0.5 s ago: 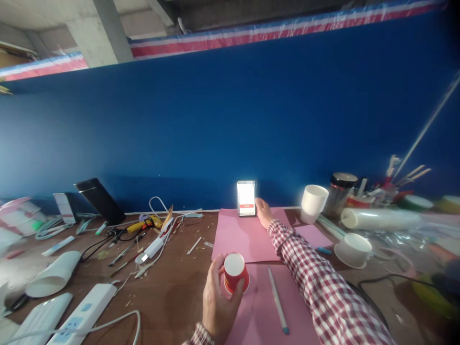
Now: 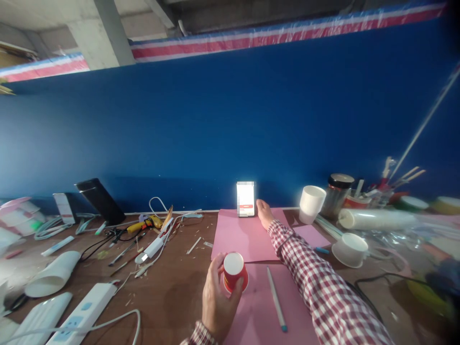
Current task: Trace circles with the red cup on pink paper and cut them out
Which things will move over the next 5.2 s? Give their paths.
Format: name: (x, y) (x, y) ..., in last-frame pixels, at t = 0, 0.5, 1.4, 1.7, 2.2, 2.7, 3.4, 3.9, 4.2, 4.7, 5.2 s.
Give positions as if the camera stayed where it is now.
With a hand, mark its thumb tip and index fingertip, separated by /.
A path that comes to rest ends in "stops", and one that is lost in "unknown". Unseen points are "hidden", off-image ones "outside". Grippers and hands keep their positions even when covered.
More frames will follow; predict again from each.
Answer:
white pen with blue end: (276, 299) (276, 299) (275, 299) (272, 310) (284, 259) (278, 255) (269, 260) stops
left hand: (235, 277)/(223, 256) (237, 278)/(223, 256) (238, 279)/(231, 263) (237, 280)/(233, 267) (237, 281)/(233, 269) (238, 286)/(232, 267) stops
right hand: (254, 200)/(254, 198) (263, 253)/(258, 249) (281, 303)/(277, 308) (284, 300)/(279, 309) (282, 264)/(283, 265) (280, 255)/(283, 258) (272, 267)/(269, 265) (271, 268)/(270, 269) stops

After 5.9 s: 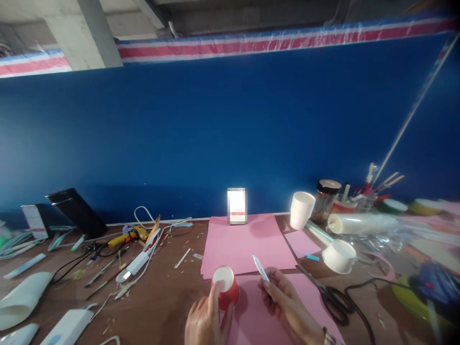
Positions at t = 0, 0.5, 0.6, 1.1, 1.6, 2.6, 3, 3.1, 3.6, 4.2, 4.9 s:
white pen with blue end: (261, 269) (259, 269) (258, 269) (258, 271) (265, 271) (253, 244) (225, 232) (213, 241) (240, 233) outside outside
left hand: (228, 303)/(221, 284) (227, 302)/(220, 282) (227, 303)/(220, 283) (227, 302)/(220, 281) (225, 302)/(221, 282) (224, 303)/(223, 282) (219, 303)/(222, 282) (222, 303)/(223, 283) (224, 303)/(223, 281) (218, 307)/(223, 282) (219, 311)/(224, 286)
right hand: (263, 279)/(264, 282) (266, 275)/(265, 281) (266, 274)/(265, 280) (266, 275)/(264, 277) (267, 276)/(265, 279) (261, 241)/(257, 239) (229, 220)/(228, 227) (213, 228)/(218, 235) (240, 236)/(240, 230) outside outside

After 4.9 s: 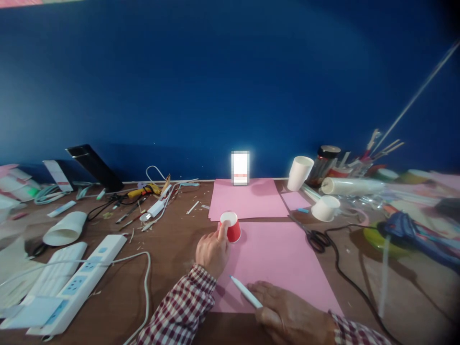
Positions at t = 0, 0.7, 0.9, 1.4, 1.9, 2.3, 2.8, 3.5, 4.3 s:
white pen with blue end: (249, 294) (250, 296) (264, 277) (278, 243) (249, 185) (210, 203) (211, 210) stops
right hand: (270, 320)/(259, 320) (266, 320)/(260, 327) (277, 302)/(267, 304) (282, 264)/(274, 258) (253, 179)/(250, 183) (206, 196)/(213, 202) (206, 204)/(214, 208) (208, 206)/(216, 208) (209, 207)/(218, 208)

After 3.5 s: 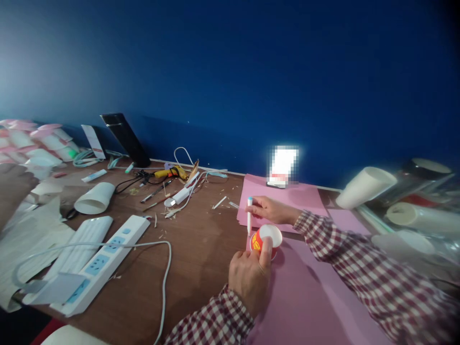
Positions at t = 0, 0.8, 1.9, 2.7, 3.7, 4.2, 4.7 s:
white pen with blue end: (249, 217) (250, 217) (270, 214) (303, 233) (311, 270) (307, 287) (311, 310)
right hand: (245, 209)/(252, 213) (246, 211)/(255, 213) (272, 209)/(270, 214) (308, 232)/(303, 235) (316, 276)/(309, 272) (310, 296)/(303, 287) (320, 325)/(307, 312)

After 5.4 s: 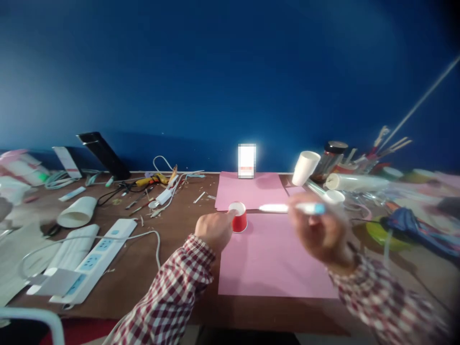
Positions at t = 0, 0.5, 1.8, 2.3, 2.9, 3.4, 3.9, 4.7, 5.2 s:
red paper cup: (238, 217) (233, 217) (233, 224) (232, 223) (233, 219) (235, 217) (235, 216) (239, 217) (239, 217)
white pen with blue end: (290, 208) (209, 198) (207, 210) (207, 208) (215, 210) (219, 205) (236, 188) (241, 258) (232, 244)
left hand: (228, 223)/(236, 215) (232, 233)/(237, 213) (236, 235)/(240, 219) (233, 233)/(238, 218) (233, 235)/(239, 215) (232, 236)/(239, 215) (231, 234)/(239, 212) (229, 218)/(237, 213) (228, 221)/(237, 213)
right hand: (288, 209)/(287, 208) (202, 191)/(209, 193) (205, 213)/(210, 212) (205, 211)/(210, 211) (208, 207)/(214, 206) (213, 198)/(218, 198) (234, 181)/(238, 185) (248, 263)/(239, 261) (237, 248)/(229, 243)

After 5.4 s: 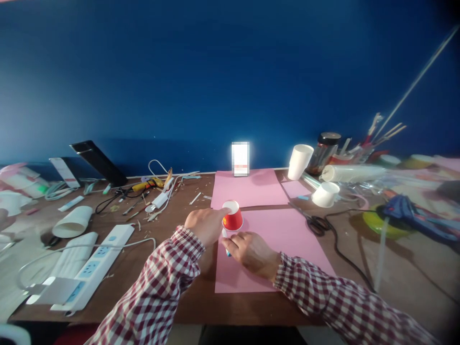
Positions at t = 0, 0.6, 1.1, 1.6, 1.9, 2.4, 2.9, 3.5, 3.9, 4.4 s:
red paper cup: (232, 215) (232, 214) (232, 214) (233, 215) (233, 215) (234, 215) (225, 205) (239, 223) (259, 250) (257, 249)
white pen with blue end: (226, 242) (228, 243) (237, 243) (250, 239) (255, 232) (276, 210) (278, 249) (286, 232) stops
left hand: (222, 220)/(231, 212) (219, 221)/(230, 213) (219, 219)/(230, 213) (218, 220)/(230, 212) (217, 220)/(230, 212) (224, 219)/(230, 213) (224, 209)/(216, 196) (238, 232)/(230, 210) (259, 264)/(254, 233) (262, 277)/(244, 232)
right hand: (232, 247)/(224, 241) (233, 247)/(228, 243) (243, 246)/(236, 243) (257, 244)/(248, 240) (263, 238)/(252, 233) (281, 216)/(273, 207) (289, 267)/(271, 261) (293, 265)/(282, 253) (275, 262)/(274, 244) (269, 258)/(267, 240)

